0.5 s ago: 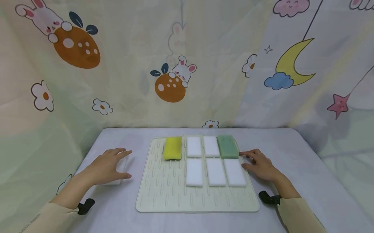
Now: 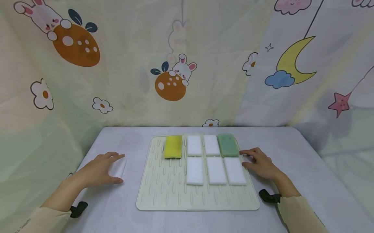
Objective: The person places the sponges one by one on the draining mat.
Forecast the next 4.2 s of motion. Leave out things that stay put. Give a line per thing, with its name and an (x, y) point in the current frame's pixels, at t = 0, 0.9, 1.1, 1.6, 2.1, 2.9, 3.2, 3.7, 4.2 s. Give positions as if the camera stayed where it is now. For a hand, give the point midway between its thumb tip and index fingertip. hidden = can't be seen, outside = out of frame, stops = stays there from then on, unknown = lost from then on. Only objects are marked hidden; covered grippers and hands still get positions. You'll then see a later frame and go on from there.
white rectangular sponge: (116, 169) (117, 168) (117, 168) (120, 167) (133, 165) (156, 169) (165, 170) (172, 171) (174, 173)
left hand: (123, 170) (126, 170) (126, 170) (127, 168) (141, 166) (165, 171) (173, 172) (180, 172) (182, 175)

